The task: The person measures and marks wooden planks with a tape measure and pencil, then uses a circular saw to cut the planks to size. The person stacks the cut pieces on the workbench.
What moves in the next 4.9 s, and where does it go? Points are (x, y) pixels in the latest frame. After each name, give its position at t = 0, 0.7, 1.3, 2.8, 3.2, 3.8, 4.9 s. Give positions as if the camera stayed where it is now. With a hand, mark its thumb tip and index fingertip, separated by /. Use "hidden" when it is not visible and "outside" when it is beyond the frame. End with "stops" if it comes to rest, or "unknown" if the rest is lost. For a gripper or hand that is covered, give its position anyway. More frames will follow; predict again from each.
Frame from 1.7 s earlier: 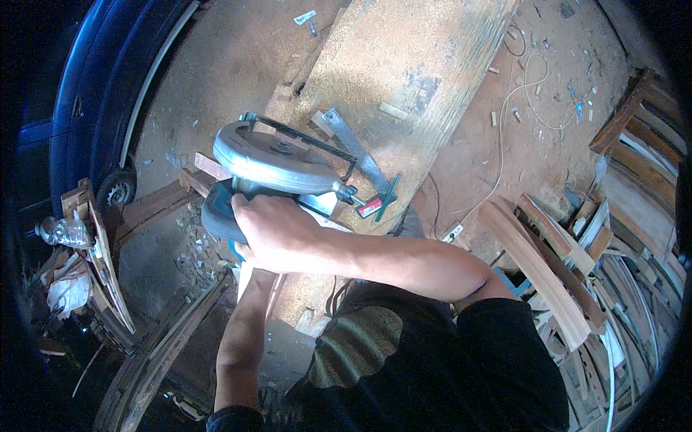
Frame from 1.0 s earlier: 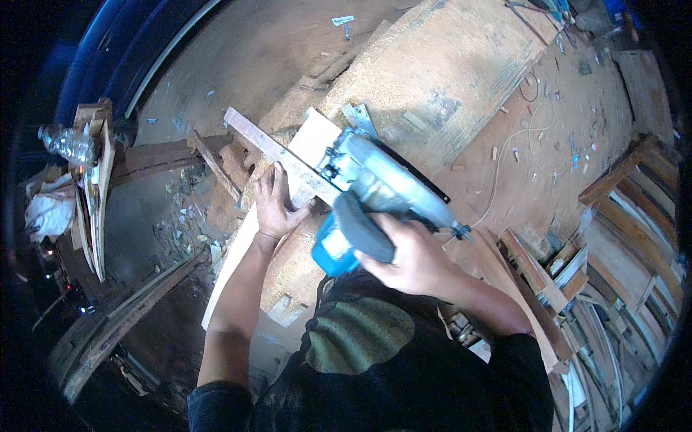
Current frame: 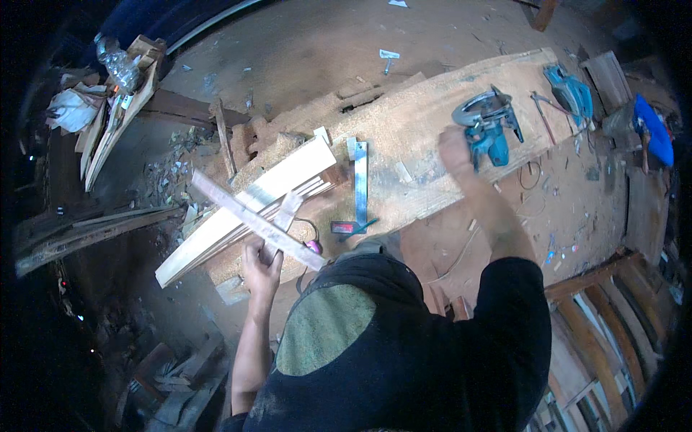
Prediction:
cross-shaped wooden saw guide: (259, 221) (292, 298) (302, 311) (282, 278) (244, 256) (410, 136) (371, 140)
small wood offcut: (402, 173) (377, 130) (342, 77) hidden hidden hidden hidden
pale wooden plank: (249, 202) (249, 202) (249, 202) (249, 202) (249, 202) (249, 202) (219, 225)
left hand: (281, 247)/(266, 239) (304, 310)/(294, 315) (312, 319)/(304, 325) (301, 296)/(288, 297) (293, 270)/(272, 268) (302, 284)/(290, 280) (219, 224)/(233, 225)
right hand: (453, 147)/(453, 143) (358, 141)/(362, 127) (371, 98)/(367, 92) (298, 277)/(287, 251) (310, 268)/(295, 229) (419, 174)/(432, 153) (320, 134)/(330, 136)

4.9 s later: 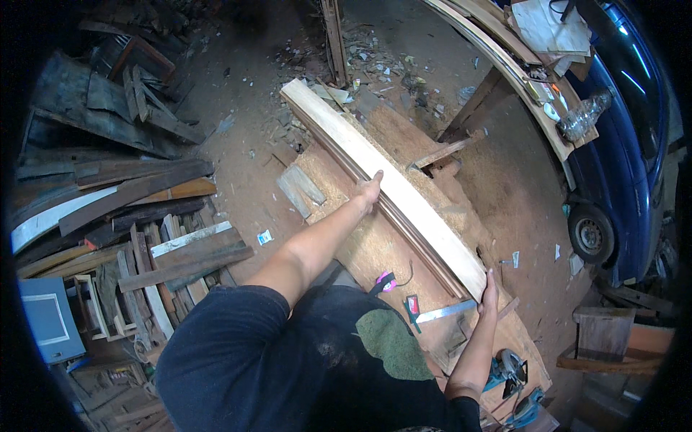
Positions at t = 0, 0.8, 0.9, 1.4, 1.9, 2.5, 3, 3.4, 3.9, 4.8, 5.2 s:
pale wooden plank: (394, 188) (374, 203) (366, 213) (363, 224) (357, 211) (355, 210) (352, 216) (360, 208) (359, 196) (351, 190) (353, 188)
pale wooden plank: hidden (391, 189) (391, 189) (391, 189) (391, 189) (391, 194) (390, 194) (388, 191) (377, 172) (384, 180) (384, 180)
left hand: (376, 172)/(374, 183) (352, 176)/(367, 185) (345, 191)/(359, 198) (344, 202)/(351, 210) (345, 198)/(348, 203) (347, 198)/(350, 207) (345, 203)/(348, 210) (349, 194)/(345, 201) (355, 175)/(370, 154) (329, 181)/(345, 168) (342, 174)/(354, 151)
right hand: (489, 269)/(481, 268) (488, 299)/(485, 304) (479, 311)/(472, 315) (443, 299)/(444, 302) (425, 303)/(433, 304) (478, 297)/(461, 292) (480, 287)/(462, 283) (491, 283)/(475, 279) (455, 272)/(476, 246) (422, 284)/(442, 264) (432, 271)/(452, 256)

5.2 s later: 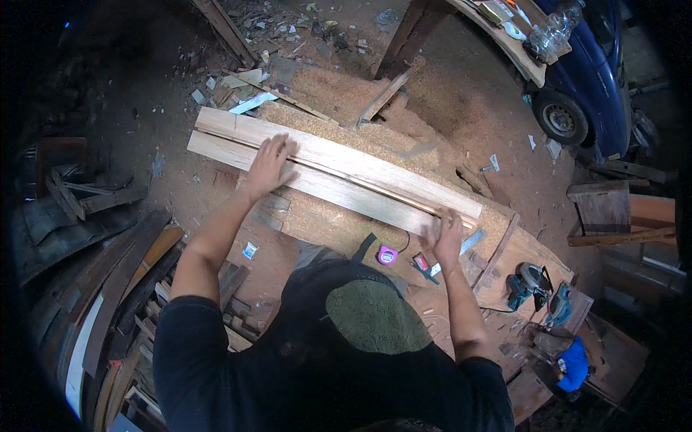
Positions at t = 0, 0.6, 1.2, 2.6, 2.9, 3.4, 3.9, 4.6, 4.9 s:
pale wooden plank: (341, 159) (321, 188) (324, 184) (381, 203) stops
yellowish wooden plank: hidden (342, 162) (342, 162) (364, 173) (397, 182) (429, 194) (440, 214) (415, 199) (426, 210)
metal try square: (467, 244) (467, 244) (467, 244) (475, 247) (473, 256) (492, 257) (485, 252) stops
left hand: (295, 173)/(295, 144) (273, 177)/(283, 156) (278, 149)/(285, 155) (322, 177)/(328, 142) (383, 198)/(390, 160) (426, 208)/(432, 179) (461, 207)/(452, 205) (448, 184)/(436, 185) (456, 198)/(445, 193)
right hand: (429, 230)/(443, 209) (430, 246)/(440, 224) (456, 229)/(459, 229) (460, 239)/(467, 244) (432, 261)/(446, 260) (451, 265)/(460, 262) stops

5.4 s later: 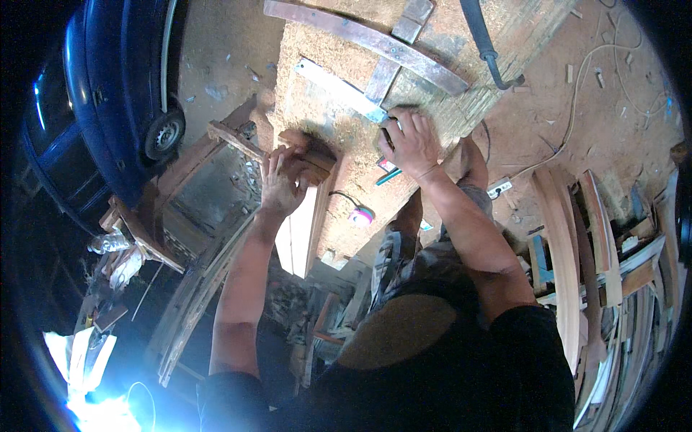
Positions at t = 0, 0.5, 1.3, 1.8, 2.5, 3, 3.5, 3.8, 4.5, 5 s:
yellowish wooden plank: (283, 232) (284, 233) (279, 214) (279, 214) (279, 216) (284, 213) (277, 222) stops
pink tape measure: (361, 216) (361, 216) (361, 216) (361, 216) (361, 216) (361, 216) (361, 216) (364, 206) (372, 247) (364, 170)
green pencil: (388, 176) (388, 176) (388, 176) (388, 176) (388, 176) (388, 176) (388, 176) (388, 176) (444, 176) (442, 80)
left hand: (304, 173)/(302, 167) (318, 169)/(313, 164) (298, 121)/(295, 129) (262, 130)/(274, 139) (270, 155)/(267, 151) (286, 160)/(271, 153) (345, 220)/(324, 216) (379, 203)/(358, 198) (386, 243)/(374, 233) (377, 151)/(370, 144)
right hand: (384, 134)/(388, 125) (383, 132)/(388, 126) (383, 135)/(388, 130) (386, 135)/(390, 130) (383, 133)/(392, 127) (386, 129)/(394, 118) (397, 106)/(399, 90) (401, 97)/(404, 81) (437, 141)/(436, 128) (512, 222)/(522, 212)

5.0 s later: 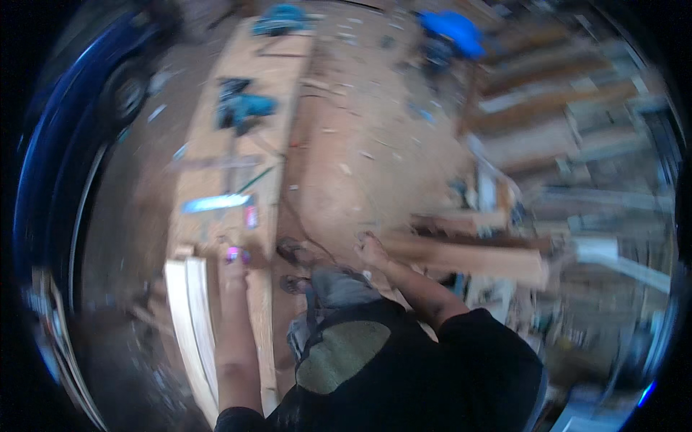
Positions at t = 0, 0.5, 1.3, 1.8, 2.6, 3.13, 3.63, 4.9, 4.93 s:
pink tape measure: (235, 255) (237, 211) stops
long tan wooden plank: hidden (473, 260) (483, 253) (489, 267) (430, 295) (319, 327) (163, 406) (201, 346) (199, 347)
long tan wooden plank: hidden (470, 268) (481, 264) (486, 275) (439, 308) (340, 338) (172, 400) (223, 351) (221, 353)
left hand: (240, 247)/(236, 252) (254, 269)/(255, 274) (304, 284)/(295, 282) (398, 285)/(380, 261) (411, 330)/(397, 318) (322, 366)/(298, 364) outside/(186, 431) outside outside
right hand: (351, 244)/(355, 238) (431, 298)/(435, 300) (516, 264)/(530, 262) (512, 290)/(516, 268) (582, 233)/(574, 202) (474, 206)/(448, 165) (151, 166)/(112, 146) (208, 236)/(176, 224) (207, 238)/(175, 225)

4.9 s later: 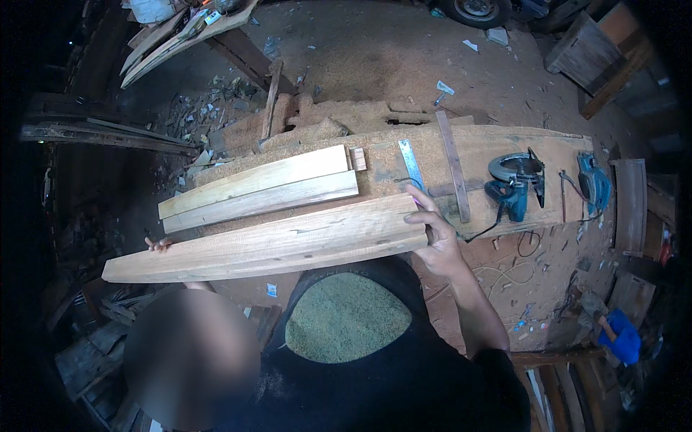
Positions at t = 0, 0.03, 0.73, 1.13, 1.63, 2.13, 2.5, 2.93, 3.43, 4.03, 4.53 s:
long tan wooden plank: (276, 237) (274, 237) (256, 230) (251, 212) (219, 221) (213, 210) (178, 186) (83, 148) (216, 207) (272, 194) (281, 159)
long tan wooden plank: (279, 259) (277, 260) (245, 245) (241, 227) (220, 233) (191, 224) (198, 223) (207, 221) (219, 219) (278, 205) (296, 196)
left hand: (151, 250)/(151, 245) (149, 248)/(151, 249) (147, 232)/(152, 220) (152, 233)/(164, 215) (171, 235)/(188, 207) (186, 210)/(181, 214) (123, 215)/(143, 183) (86, 200)/(110, 175) (264, 206)/(254, 190) (283, 219)/(277, 181) (269, 188)/(264, 150)
right hand: (399, 248)/(403, 212) (397, 248)/(402, 210) (314, 267)/(338, 211) (291, 250)/(312, 215) (439, 238)/(442, 209) (450, 238)/(461, 221) (401, 239)/(402, 223) (300, 198)/(306, 169) (380, 160)/(402, 129) (390, 161)/(400, 156) (417, 157)/(400, 162)

